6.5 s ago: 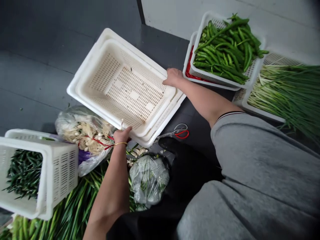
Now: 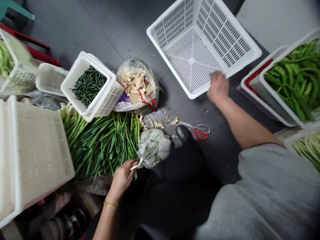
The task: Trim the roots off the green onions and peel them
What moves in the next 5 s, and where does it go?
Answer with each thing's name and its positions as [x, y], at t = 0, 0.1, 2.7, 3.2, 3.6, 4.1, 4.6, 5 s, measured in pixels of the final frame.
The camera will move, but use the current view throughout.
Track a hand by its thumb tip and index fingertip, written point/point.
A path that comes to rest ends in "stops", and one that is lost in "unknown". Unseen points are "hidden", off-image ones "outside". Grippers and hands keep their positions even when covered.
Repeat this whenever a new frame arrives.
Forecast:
white slotted plastic basket: [201, 47] [204, 39] stops
red-handled scissors: [196, 130] [196, 130] [196, 130] [196, 130] [184, 127] [169, 121] [93, 190] [80, 196]
thin green onion: [136, 166] [137, 165] [66, 186] [68, 213] [85, 174] [90, 178] outside outside
left hand: [137, 164]/[140, 162] [137, 164]/[140, 162] [68, 172]/[74, 172] [76, 202]/[86, 199] [95, 167]/[105, 166] [93, 180]/[100, 177] outside outside
right hand: [209, 88]/[209, 80] [185, 112]/[182, 106] [147, 128]/[147, 124] [193, 139]/[195, 136] [187, 133]/[189, 131] [168, 124]/[165, 118] [81, 201]/[81, 197] [74, 202]/[74, 198]

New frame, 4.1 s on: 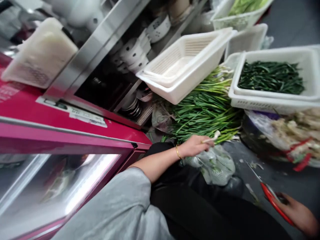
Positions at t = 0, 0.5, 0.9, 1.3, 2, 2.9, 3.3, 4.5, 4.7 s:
red-handled scissors: [267, 191] [165, 124] [149, 111] [149, 116] stops
thin green onion: [209, 139] [152, 124] [138, 118] [141, 122] [188, 191] [169, 191] [182, 162] [219, 122] [220, 120]
bunch of green onions: [218, 121] [218, 121] [218, 121] [218, 121] [218, 121] [218, 121] [218, 121] [210, 131] [208, 133]
left hand: [211, 144]/[214, 150] [149, 123]/[163, 132] [137, 114]/[148, 118] [138, 112]/[139, 113] [187, 225]/[184, 215] [150, 191]/[152, 193] [181, 162]/[173, 163] [215, 119]/[217, 114] [217, 119]/[217, 114]
right hand: [269, 195]/[269, 183] [159, 121]/[159, 118] [148, 111]/[149, 108] [148, 126]/[151, 130] [178, 217]/[191, 220] unknown

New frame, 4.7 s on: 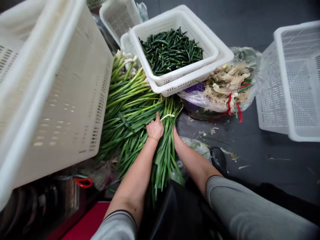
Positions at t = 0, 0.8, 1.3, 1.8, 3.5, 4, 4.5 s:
thin green onion: [164, 118] [82, 230] hidden outside hidden hidden hidden
bunch of green onions: [164, 137] [172, 187] stops
left hand: [161, 121]/[156, 113] outside/[107, 223] unknown
right hand: [162, 120]/[158, 124] [192, 216]/[192, 202] outside [186, 184]/[186, 181] unknown

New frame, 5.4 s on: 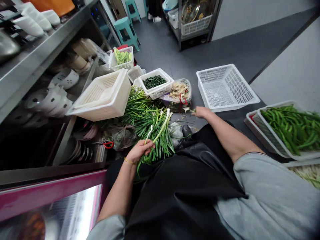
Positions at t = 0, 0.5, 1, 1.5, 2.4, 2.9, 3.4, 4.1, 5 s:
thin green onion: [148, 137] [158, 133] [144, 133] [153, 126] [127, 121] [136, 120] [145, 121] [139, 119] [137, 128]
thick green onion: [160, 130] [166, 126] [155, 127] [156, 119] [130, 122] [138, 118] [146, 115] [141, 117] [139, 127]
long curved green onion: hidden hidden hidden hidden hidden [155, 111] [156, 112] [149, 115] [149, 121]
left hand: [154, 142]/[154, 149] [164, 140]/[161, 145] [150, 138]/[154, 143] [161, 129]/[162, 131] [136, 122]/[139, 119] [146, 119]/[147, 118] [155, 121]/[159, 123] [152, 124]/[149, 125] [146, 130]/[147, 133]
right hand: [188, 108]/[191, 109] [163, 116]/[170, 123] unknown

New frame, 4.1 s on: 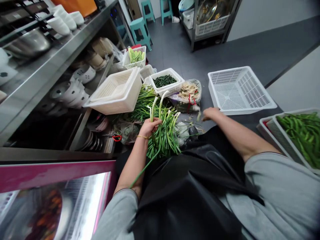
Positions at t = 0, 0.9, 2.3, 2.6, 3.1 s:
thin green onion: [150, 115] [148, 123] [152, 119] [146, 112] [143, 115]
thick green onion: [153, 113] [150, 123] [154, 118] [147, 110] [145, 113]
long curved green onion: [161, 112] [159, 118] [167, 117] [154, 106] [147, 110]
left hand: [163, 121]/[160, 122] [157, 126]/[157, 129] [162, 127]/[164, 126] [155, 114]/[153, 125] [148, 114]/[151, 119]
right hand: [194, 101]/[202, 104] [237, 69]/[235, 81] [178, 102]/[179, 100] [158, 83]/[162, 89] [161, 104]/[161, 110]

